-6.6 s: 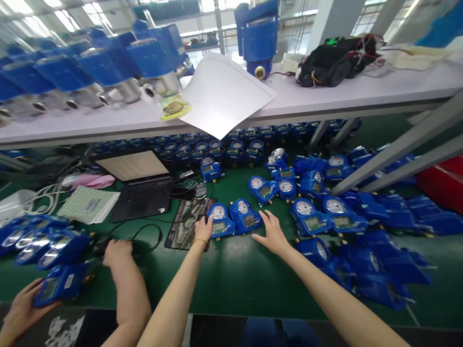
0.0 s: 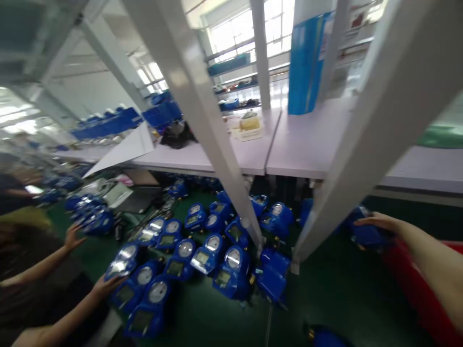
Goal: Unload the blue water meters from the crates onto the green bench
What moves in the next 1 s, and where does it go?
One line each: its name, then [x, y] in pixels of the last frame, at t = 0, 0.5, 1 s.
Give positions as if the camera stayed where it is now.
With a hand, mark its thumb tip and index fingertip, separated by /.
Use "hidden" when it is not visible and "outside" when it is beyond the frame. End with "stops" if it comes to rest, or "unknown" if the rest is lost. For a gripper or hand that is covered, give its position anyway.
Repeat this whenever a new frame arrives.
blue water meter: [326, 337] outside outside
left hand: [309, 301]/[305, 298] outside outside/[203, 323]

